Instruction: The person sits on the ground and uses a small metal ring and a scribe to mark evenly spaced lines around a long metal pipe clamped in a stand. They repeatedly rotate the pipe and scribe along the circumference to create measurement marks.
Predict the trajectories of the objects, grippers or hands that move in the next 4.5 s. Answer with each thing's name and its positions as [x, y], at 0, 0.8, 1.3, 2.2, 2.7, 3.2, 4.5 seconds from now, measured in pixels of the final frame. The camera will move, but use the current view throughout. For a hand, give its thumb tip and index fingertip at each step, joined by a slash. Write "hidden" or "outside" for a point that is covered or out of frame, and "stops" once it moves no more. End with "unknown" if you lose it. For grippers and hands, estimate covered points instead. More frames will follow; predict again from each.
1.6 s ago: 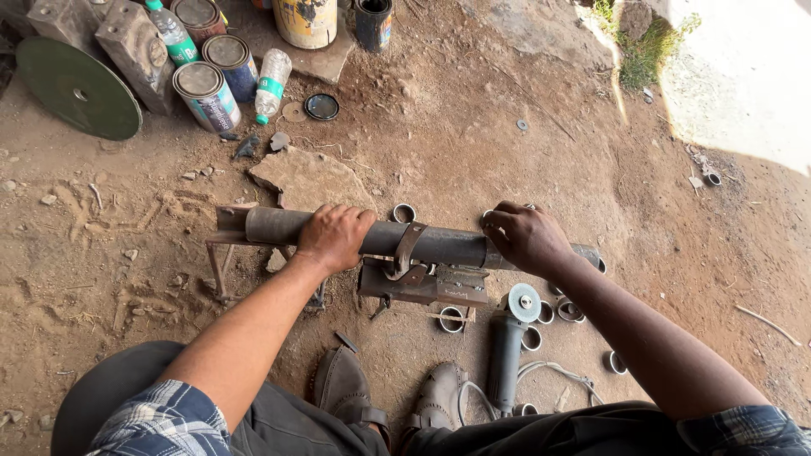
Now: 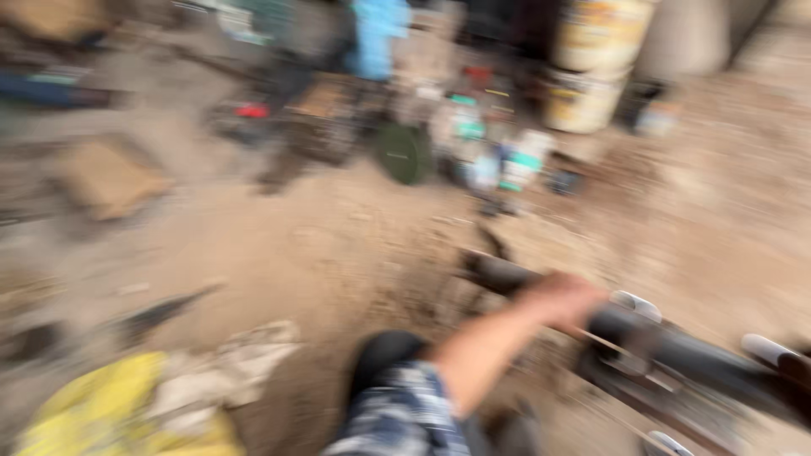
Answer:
long dark metal pipe: [665, 347] [633, 347] [635, 346] [642, 350] [643, 354] [640, 345] [642, 347]
left hand: [581, 334]/[598, 310] [544, 318]/[572, 299] [541, 316]/[566, 301] [548, 313]/[579, 298] [545, 316]/[576, 301] [547, 324]/[567, 299] [544, 322]/[565, 302]

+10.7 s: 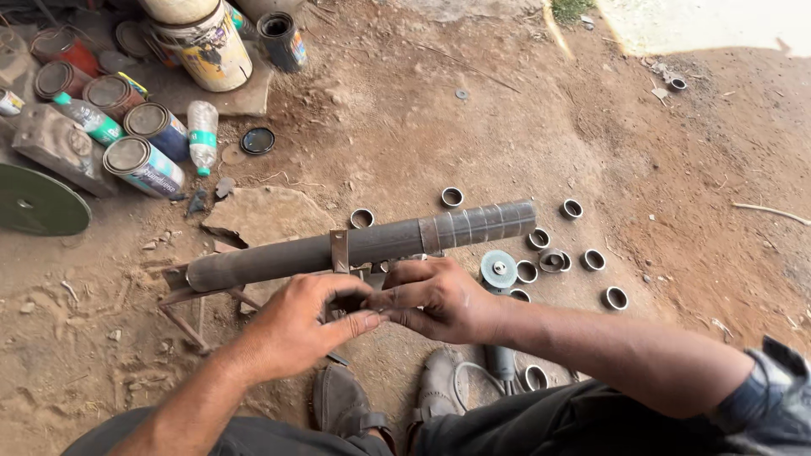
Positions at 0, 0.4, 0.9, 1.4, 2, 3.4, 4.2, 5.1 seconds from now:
long dark metal pipe: [365, 244] [365, 244] [386, 245] [383, 243] stops
left hand: [382, 324]/[374, 302] [372, 212]/[371, 221] [311, 219]/[307, 221] [311, 224]/[310, 229] stops
right hand: [387, 319]/[371, 304] [431, 260]/[429, 234] [450, 245]/[477, 243] [453, 234]/[455, 242] [442, 230]/[450, 236] [431, 238]/[452, 241] [425, 236]/[432, 238] [422, 239]/[426, 242]

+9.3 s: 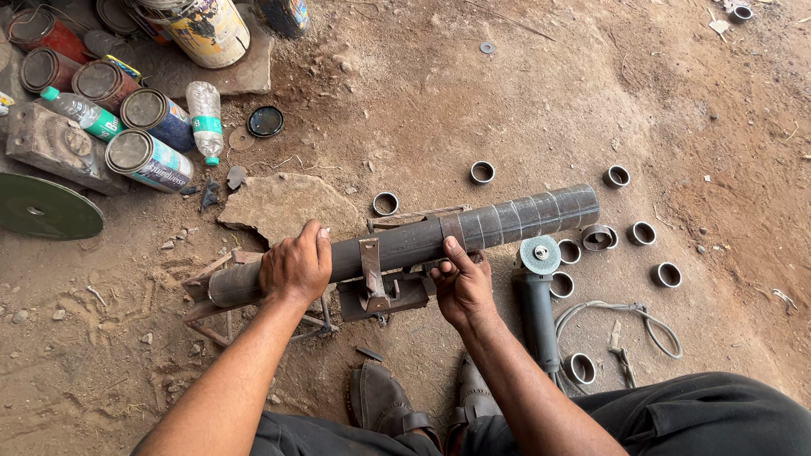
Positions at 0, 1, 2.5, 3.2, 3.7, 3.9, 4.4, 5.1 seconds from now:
rusty metal guide ring: [451, 231] [450, 229] [451, 239] [451, 243] stops

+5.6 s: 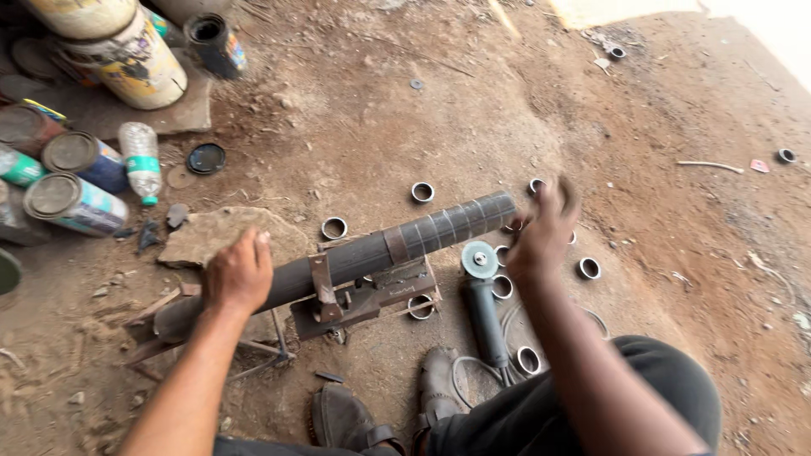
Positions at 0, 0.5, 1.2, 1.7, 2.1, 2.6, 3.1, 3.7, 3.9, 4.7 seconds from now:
long dark metal pipe: [342, 263] [344, 260] [344, 260] [344, 260] [344, 260] [343, 264] [339, 263] [339, 267] [339, 267] [366, 249]
small thin marking scribe: hidden [369, 264] [407, 303] [418, 300] [483, 223] [509, 194] [514, 190] [516, 189] [515, 189] [529, 179]
left hand: [265, 234]/[262, 231] [359, 266]/[360, 276] [400, 304]/[404, 307] [405, 309]/[405, 302] [335, 266]/[334, 263] [286, 309]/[278, 249] [286, 311]/[288, 261] [286, 313]/[283, 265] [278, 309]/[283, 263] [281, 278]/[300, 240]
right hand: [544, 188]/[553, 181] [423, 294]/[421, 232] [414, 311]/[416, 300] [420, 313]/[418, 295] [487, 230]/[478, 222] [516, 198]/[513, 192] [518, 195]/[517, 190] [518, 191]/[518, 185] [517, 191]/[517, 186] [534, 177]/[532, 172]

